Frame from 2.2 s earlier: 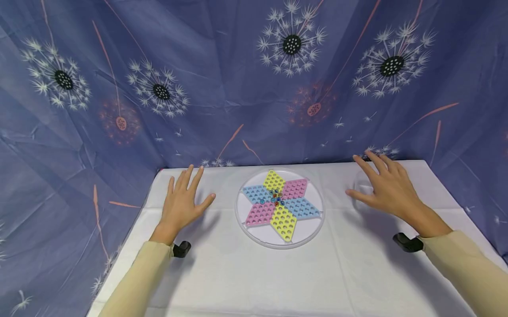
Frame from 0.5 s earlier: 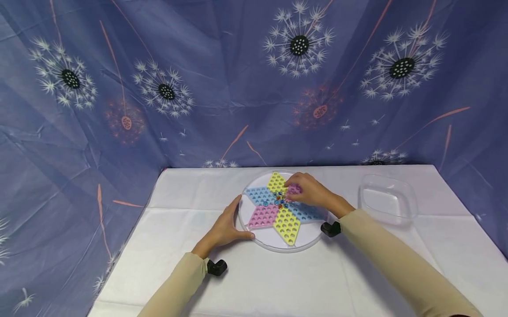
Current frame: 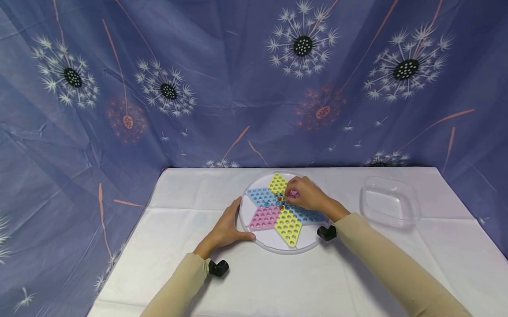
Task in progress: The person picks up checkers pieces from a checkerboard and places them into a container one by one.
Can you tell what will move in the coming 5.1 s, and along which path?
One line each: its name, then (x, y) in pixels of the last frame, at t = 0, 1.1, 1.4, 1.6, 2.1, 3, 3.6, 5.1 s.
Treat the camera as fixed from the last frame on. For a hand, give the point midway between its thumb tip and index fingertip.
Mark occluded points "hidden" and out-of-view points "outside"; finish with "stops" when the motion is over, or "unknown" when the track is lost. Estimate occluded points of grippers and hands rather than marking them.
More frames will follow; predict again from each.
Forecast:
orange glass marble: (284, 201) (284, 202) (285, 201) (288, 198) (291, 184) (290, 177) (301, 174) (370, 177)
right hand: (290, 200) (290, 201) (292, 201) (294, 198) (296, 187) (295, 180) (307, 178) (376, 179)

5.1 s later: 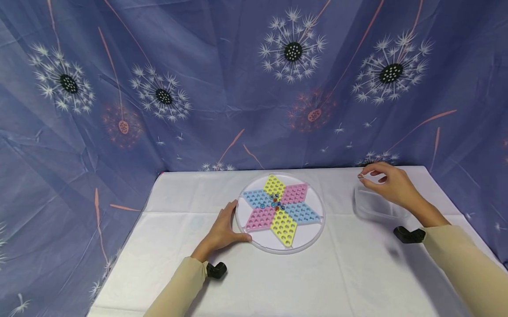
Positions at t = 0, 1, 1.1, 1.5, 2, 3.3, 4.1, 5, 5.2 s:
orange glass marble: (360, 176) (365, 191) (364, 192) (364, 195) hidden (362, 201) stops
right hand: (366, 178) (370, 194) (370, 194) (368, 197) (367, 195) (368, 184) (355, 169) (333, 166) (326, 166)

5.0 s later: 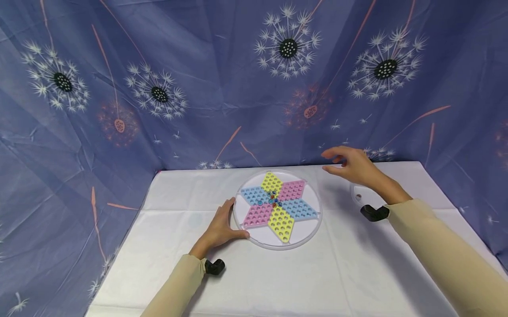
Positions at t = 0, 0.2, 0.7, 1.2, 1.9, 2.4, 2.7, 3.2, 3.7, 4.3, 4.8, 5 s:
blue glass marble: (279, 204) (279, 204) (279, 204) (279, 204) (279, 204) (279, 203) (278, 203) (279, 203) (279, 202) (280, 199) (283, 184) (282, 177)
right hand: (329, 163) (322, 163) (308, 165) (294, 174) (284, 195) (283, 204) (284, 206) (285, 206) (285, 206) (288, 200) (287, 185) (287, 180)

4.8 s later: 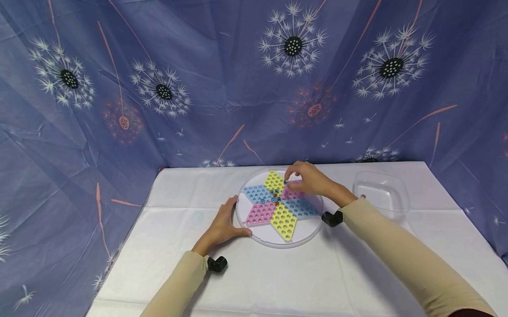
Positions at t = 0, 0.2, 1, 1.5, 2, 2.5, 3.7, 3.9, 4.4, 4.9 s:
blue glass marble: (286, 182) (285, 176) (285, 170) (291, 170) (310, 167) (341, 166) (365, 180) (365, 184) (364, 187) (363, 190)
right hand: (291, 184) (290, 178) (289, 173) (296, 172) (315, 170) (346, 169) (370, 181) (370, 186) stops

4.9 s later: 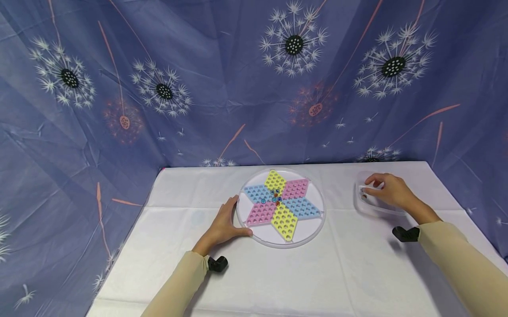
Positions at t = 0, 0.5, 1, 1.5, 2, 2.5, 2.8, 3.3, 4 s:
right hand: (370, 188) (369, 187) (366, 183) (357, 178) (343, 169) (329, 169) (314, 169) (293, 176) (282, 188)

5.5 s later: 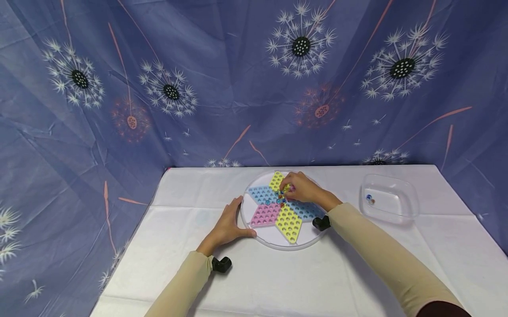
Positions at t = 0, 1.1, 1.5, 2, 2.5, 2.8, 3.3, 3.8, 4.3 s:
blue glass marble: (281, 192) (284, 176) (283, 173) (285, 173) (298, 171) (315, 169) (353, 168) (369, 172) (373, 185)
right hand: (287, 194) (289, 178) (289, 175) (289, 175) (302, 173) (320, 170) (358, 170) (375, 175) (378, 187)

